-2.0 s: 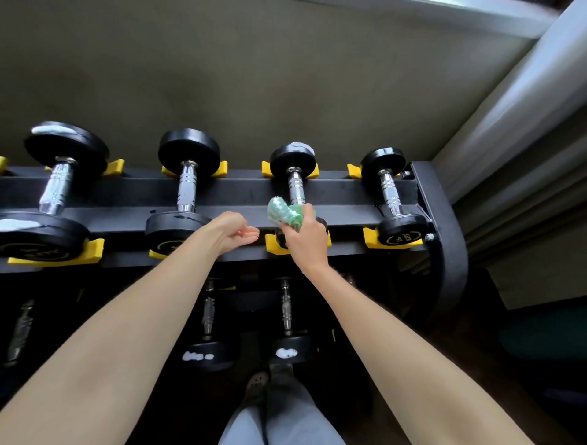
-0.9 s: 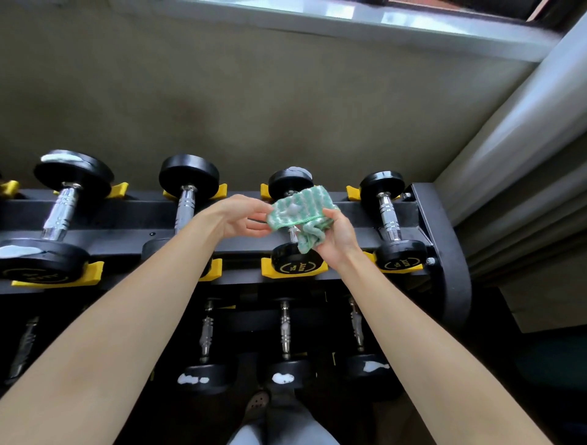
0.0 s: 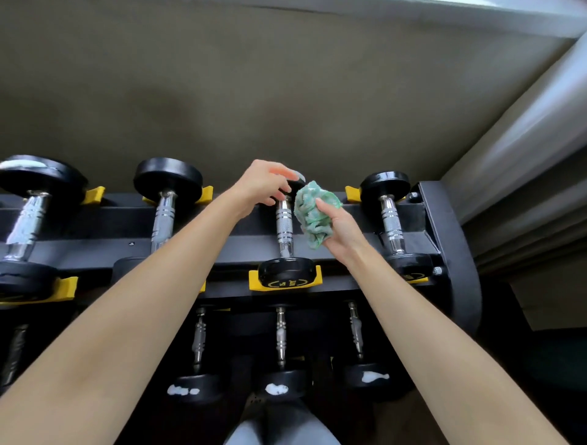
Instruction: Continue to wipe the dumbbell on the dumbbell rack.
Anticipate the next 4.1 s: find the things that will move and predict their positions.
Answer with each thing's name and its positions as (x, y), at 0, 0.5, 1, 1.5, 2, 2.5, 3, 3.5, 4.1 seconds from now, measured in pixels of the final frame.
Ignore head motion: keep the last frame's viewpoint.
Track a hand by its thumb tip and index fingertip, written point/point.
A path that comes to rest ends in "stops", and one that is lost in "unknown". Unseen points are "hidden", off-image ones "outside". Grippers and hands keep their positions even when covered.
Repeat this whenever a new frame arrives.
green and white towel: (315, 211) (276, 215) (282, 244) (332, 244) (337, 205) (320, 180) (305, 154) (268, 163) (286, 176)
left hand: (280, 183)/(300, 179) (250, 207)/(259, 208) (249, 208)/(254, 211) (262, 222)/(266, 226) (258, 203)/(256, 197) (267, 193)/(260, 182) (267, 194)/(260, 182) (244, 205)/(248, 184) (262, 192)/(276, 191)
right hand: (313, 201)/(307, 198) (276, 224)/(271, 209) (286, 249)/(278, 246) (331, 234)/(330, 237) (341, 201)/(334, 198) (321, 179)/(325, 172) (309, 158)/(312, 155) (278, 157)/(278, 158) (297, 173)/(286, 168)

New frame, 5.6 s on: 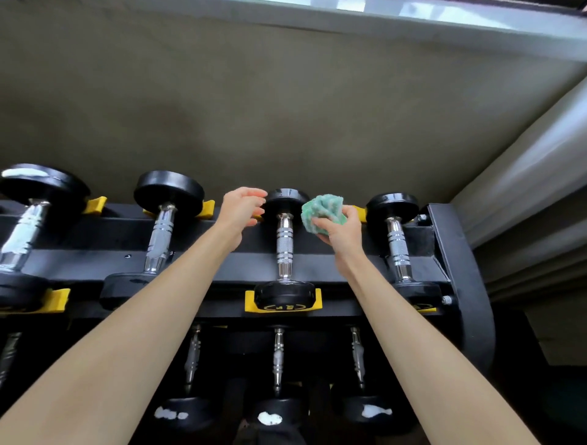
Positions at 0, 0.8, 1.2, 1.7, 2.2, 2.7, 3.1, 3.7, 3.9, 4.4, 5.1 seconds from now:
green and white towel: (323, 213) (306, 261) (301, 261) (305, 276) (307, 219) (289, 248) (283, 261) (351, 283) (387, 281) hidden hidden
left hand: (259, 203)/(267, 192) (255, 237)/(265, 237) (259, 262)/(264, 271) (255, 263)/(264, 271) (257, 260)/(264, 264) (253, 263)/(260, 269) (250, 269)/(258, 267) (275, 254)/(277, 254) (332, 245)/(345, 249) unknown
right hand: (311, 220)/(327, 209) (308, 278)/(308, 263) (307, 276)/(306, 260) (306, 291)/(313, 273) (301, 232)/(312, 219) (292, 258)/(295, 245) (289, 275)/(290, 257) (352, 295)/(359, 281) (386, 293)/(390, 276) unknown

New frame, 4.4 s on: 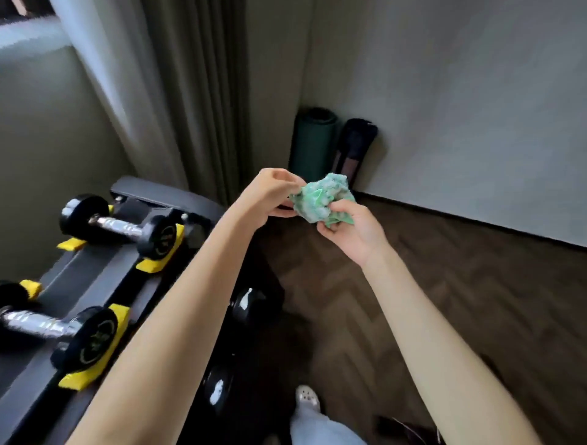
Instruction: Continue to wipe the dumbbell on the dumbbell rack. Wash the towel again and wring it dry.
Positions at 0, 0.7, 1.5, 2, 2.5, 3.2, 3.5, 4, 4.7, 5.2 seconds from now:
green and white towel: (323, 199) outside outside outside outside outside outside outside outside outside
left hand: (296, 190)/(306, 189) outside outside outside outside outside outside outside outside outside
right hand: (326, 207)/(323, 194) outside outside outside outside outside outside outside outside outside

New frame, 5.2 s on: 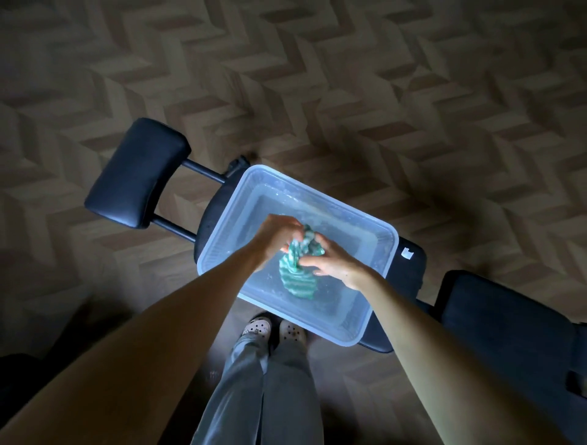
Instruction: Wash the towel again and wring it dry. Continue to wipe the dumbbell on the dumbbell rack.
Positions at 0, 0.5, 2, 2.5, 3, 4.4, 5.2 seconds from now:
green and white towel: (300, 263) (306, 232) (274, 221) (287, 237) (301, 253) hidden hidden
left hand: (297, 237)/(301, 238) (288, 225)/(307, 236) (293, 213)/(283, 213) unknown
right hand: (298, 261)/(298, 240) (310, 241)/(300, 224) (315, 218)/(288, 219) unknown

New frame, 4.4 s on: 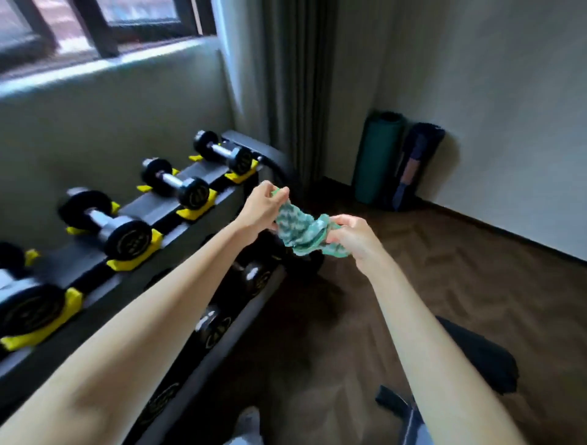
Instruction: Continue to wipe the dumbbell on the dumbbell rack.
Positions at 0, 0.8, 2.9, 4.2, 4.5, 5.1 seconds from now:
green and white towel: (307, 230) (89, 243) (141, 225) (123, 212) (116, 222) (128, 227)
left hand: (285, 186)/(281, 196) (97, 212)/(99, 221) (92, 246)/(94, 252) (84, 236)/(89, 241) (88, 239)/(95, 246) (89, 243)/(96, 247)
right hand: (327, 241)/(318, 225) (108, 235)/(110, 231) (111, 213)/(126, 216) (95, 203)/(98, 213) (93, 215)/(95, 226) (116, 231)/(115, 236)

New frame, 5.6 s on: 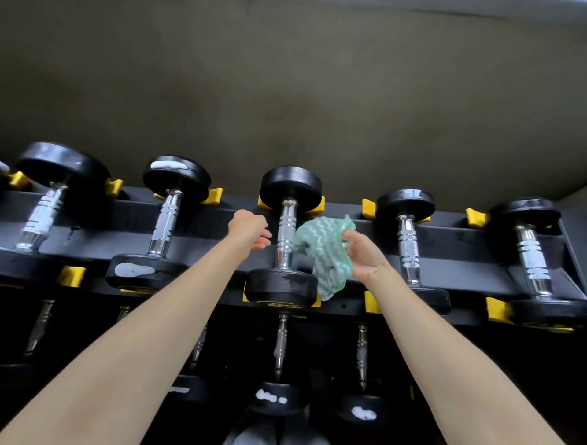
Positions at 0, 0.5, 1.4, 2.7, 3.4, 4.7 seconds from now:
green and white towel: (326, 250) (328, 224) (289, 229) (287, 249) (288, 259) (285, 238)
left hand: (260, 223)/(267, 226) (302, 185)/(327, 224) (270, 180)/(260, 196) (283, 239)/(276, 247) (277, 261)/(269, 259) (286, 215)/(279, 231)
right hand: (330, 238)/(318, 234) (364, 197)/(337, 186) (305, 190)/(294, 213) (288, 243)/(301, 247) (302, 261)/(299, 262) (292, 220)/(298, 227)

